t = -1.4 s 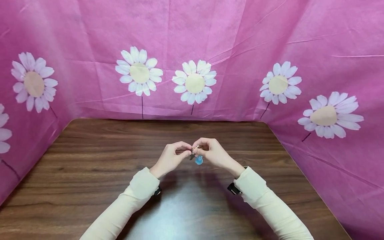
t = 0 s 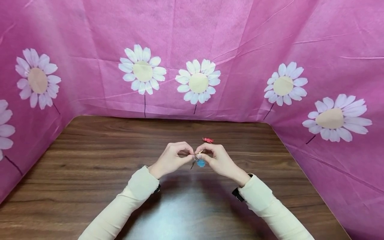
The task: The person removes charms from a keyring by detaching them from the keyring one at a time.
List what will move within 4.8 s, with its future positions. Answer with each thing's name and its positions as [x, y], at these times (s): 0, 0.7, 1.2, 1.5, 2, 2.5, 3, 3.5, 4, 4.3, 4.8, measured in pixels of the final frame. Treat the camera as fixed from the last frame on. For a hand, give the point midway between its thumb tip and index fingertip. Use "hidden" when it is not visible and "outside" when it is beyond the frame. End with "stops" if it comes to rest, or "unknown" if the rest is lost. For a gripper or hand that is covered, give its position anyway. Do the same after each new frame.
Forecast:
silver key on keyring: [194, 163] [195, 165] [194, 168] [192, 164] [193, 153] [191, 149] [190, 150] [192, 149] [193, 154] [192, 153] [191, 151]
left hand: [197, 157] [199, 160] [199, 159] [196, 158] [197, 150] [194, 148] [192, 147] [194, 146] [198, 150] [196, 149] [194, 149]
right hand: [199, 157] [200, 159] [198, 160] [196, 158] [198, 147] stops

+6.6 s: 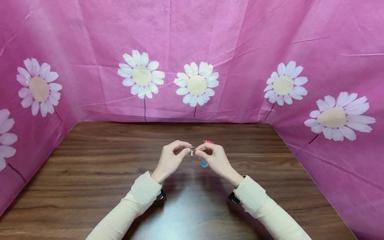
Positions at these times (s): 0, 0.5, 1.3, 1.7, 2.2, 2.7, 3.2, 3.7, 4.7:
silver key on keyring: [192, 152] [192, 156] [192, 154] [191, 152] [190, 153] [189, 150] [179, 148] [182, 151] [177, 152]
blue charm with clasp: [204, 163] [205, 166] [204, 162] [202, 161] [202, 161] [204, 158] [209, 153] [204, 155] [204, 155]
left hand: [194, 148] [196, 152] [194, 149] [192, 148] [193, 148] [194, 145] [185, 145] [186, 150] [175, 153]
right hand: [199, 153] [198, 156] [199, 153] [198, 152] [198, 152] [204, 149] [213, 144] [213, 145] [213, 156]

